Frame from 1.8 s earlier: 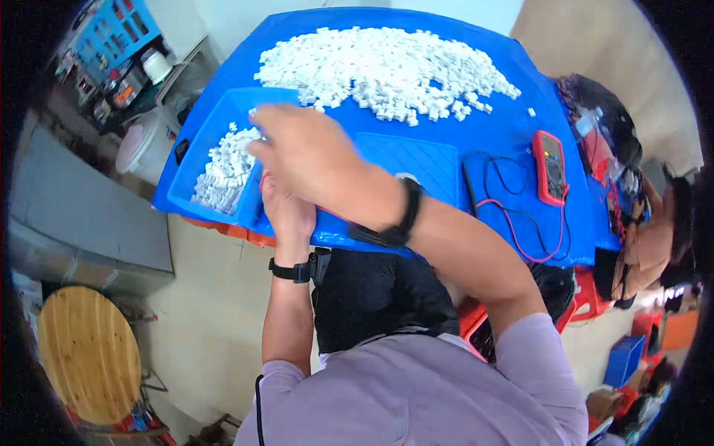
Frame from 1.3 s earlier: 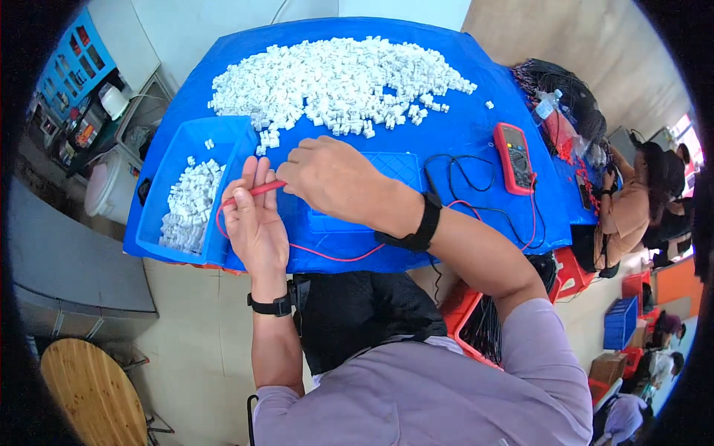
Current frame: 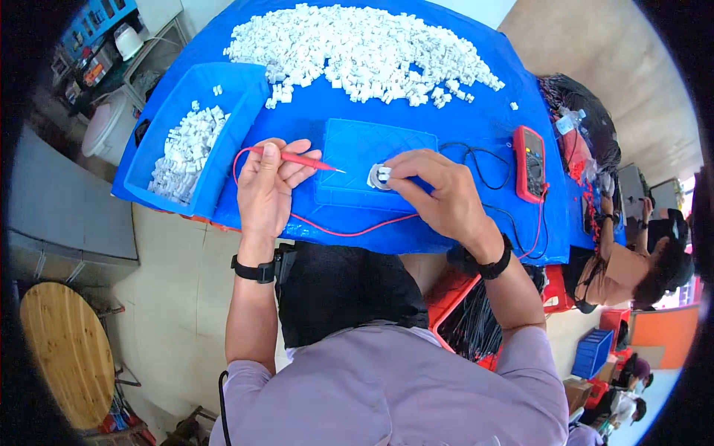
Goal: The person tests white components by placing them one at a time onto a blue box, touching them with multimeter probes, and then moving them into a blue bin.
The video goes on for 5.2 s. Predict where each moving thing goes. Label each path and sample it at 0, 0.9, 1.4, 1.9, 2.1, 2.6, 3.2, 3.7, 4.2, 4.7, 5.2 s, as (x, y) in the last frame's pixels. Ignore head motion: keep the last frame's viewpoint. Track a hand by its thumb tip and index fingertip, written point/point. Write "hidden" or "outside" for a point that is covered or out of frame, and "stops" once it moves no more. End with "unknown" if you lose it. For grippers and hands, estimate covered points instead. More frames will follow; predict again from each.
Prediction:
red multimeter probe: (292, 158) (288, 160) (292, 155) (310, 156) (313, 157) (314, 157) (314, 158) (315, 158) (311, 157) (312, 162) (313, 162)
black multimeter probe: (458, 168) (458, 168) (486, 170) (467, 178) (461, 179) (454, 180) (449, 186) (449, 186) (450, 188) (445, 192) (443, 193)
left hand: (263, 145)/(284, 143) (255, 150)/(273, 143) (259, 149)/(270, 141) (286, 150)/(289, 144) (290, 149)/(293, 144) (294, 150)/(296, 146) unknown
right hand: (396, 183)/(394, 173) (410, 186)/(414, 161) (473, 162)/(467, 159) (456, 181)/(452, 171) (452, 182)/(448, 172) (447, 184)/(445, 175) (444, 190)/(442, 184) (443, 188)/(441, 184) (445, 191)/(444, 185) (445, 195)/(444, 188) (441, 196)/(441, 190)

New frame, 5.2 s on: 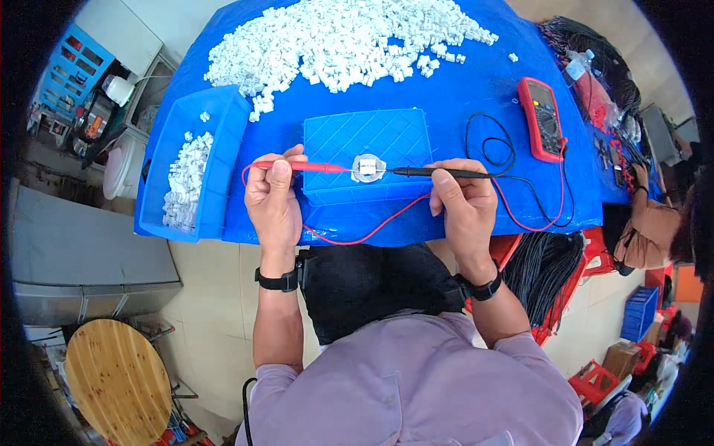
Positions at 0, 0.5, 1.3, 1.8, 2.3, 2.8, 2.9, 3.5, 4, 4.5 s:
red multimeter probe: (300, 166) (295, 162) (300, 161) (299, 167) (301, 166) (290, 159) (292, 160) (270, 160) (297, 159) (293, 164)
black multimeter probe: (438, 173) (449, 173) (444, 177) (442, 169) (441, 171) (439, 157) stops
left hand: (282, 162)/(284, 158) (268, 160)/(275, 156) (277, 158)/(281, 155) (276, 162)/(281, 158) (280, 160)/(284, 157) (265, 160)/(272, 156) (265, 159)/(272, 155) (275, 155)/(281, 150) (270, 161)/(275, 156) (267, 161)/(273, 158)
right hand: (440, 175)/(440, 168) (445, 175)/(443, 168) (441, 178)/(440, 168) (440, 171)/(438, 164) (445, 168)/(442, 159) (462, 125)/(464, 109) (437, 128)/(435, 112) (273, 175)/(268, 155) (412, 69)/(412, 65) (397, 119)/(384, 105)

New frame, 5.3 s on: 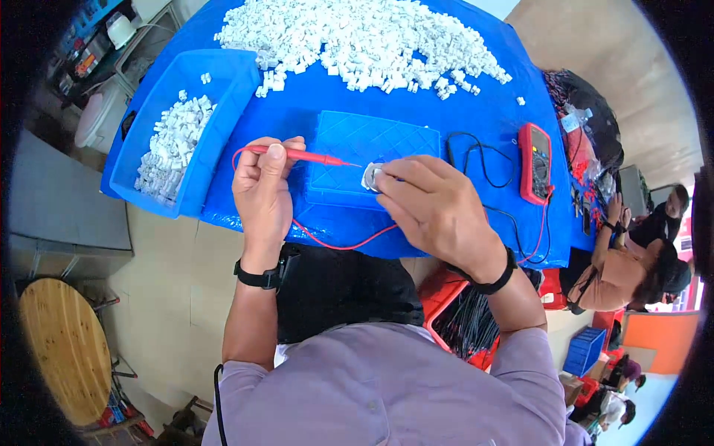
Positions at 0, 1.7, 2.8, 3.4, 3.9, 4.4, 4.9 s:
black multimeter probe: (451, 153) (451, 180) (451, 188) (448, 194) stops
right hand: (395, 198)/(386, 183) (455, 180)/(448, 174) (434, 188)/(434, 182) (451, 195)/(446, 187) (449, 192)/(441, 187) (442, 196)/(440, 189) (447, 200)/(442, 190)

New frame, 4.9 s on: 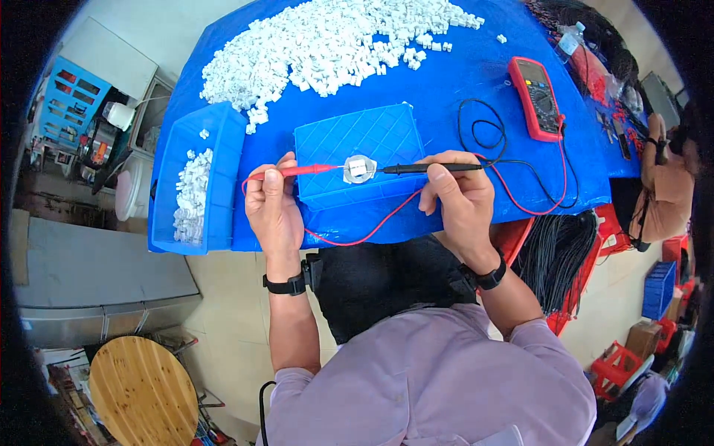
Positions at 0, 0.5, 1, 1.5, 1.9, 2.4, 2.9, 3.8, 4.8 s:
black multimeter probe: (430, 168) (432, 169) (434, 166) (429, 155) (429, 157) (470, 133) (442, 126) stops
small white component: (407, 105) (407, 105) hidden hidden hidden hidden hidden hidden (351, 169)
right hand: (437, 169)/(431, 161) (439, 170)/(435, 162) (442, 166)/(437, 158) (436, 154)/(432, 150) (436, 156)/(432, 150) (467, 121)/(470, 108) (361, 176)/(353, 162) (402, 106)/(388, 103) (367, 172)/(358, 158)

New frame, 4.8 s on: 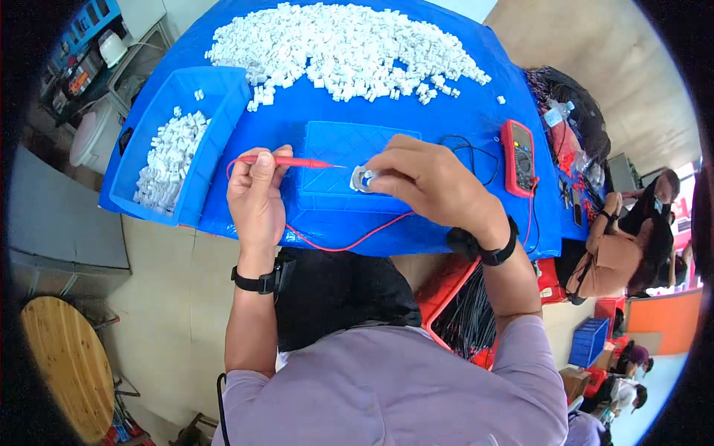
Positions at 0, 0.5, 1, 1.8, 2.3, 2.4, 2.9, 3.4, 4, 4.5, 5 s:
black multimeter probe: (446, 161) (446, 161) (446, 161) (446, 161) (446, 161) (442, 165) (449, 184) (431, 191) (429, 195) (430, 195) (440, 193)
left hand: (262, 155)/(267, 152) (266, 156)/(272, 152) (265, 157)/(270, 153) (266, 155)/(272, 151) (256, 155)/(263, 151) (256, 155)/(263, 150) (264, 157)/(270, 150) (273, 153)/(277, 147) (279, 153)/(282, 146) (284, 153)/(285, 147) (275, 156)/(277, 149)
right hand: (380, 183)/(373, 168) (374, 183)/(374, 175) (377, 182)/(373, 173) (387, 198)/(375, 185) (459, 161)/(459, 152) (452, 178)/(454, 166) (440, 181)/(438, 174) (425, 191)/(423, 183) (422, 197)/(420, 188) (420, 196)/(422, 188) (430, 194)/(433, 186)

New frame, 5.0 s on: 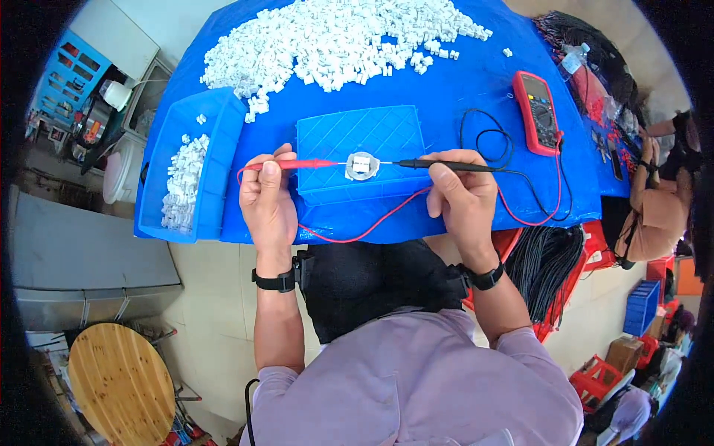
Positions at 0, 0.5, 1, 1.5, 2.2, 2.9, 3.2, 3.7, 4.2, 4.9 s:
black multimeter probe: (443, 166) (437, 170) (432, 174) (435, 178) (436, 180) (431, 187) (437, 177) (432, 169) (432, 170) hidden

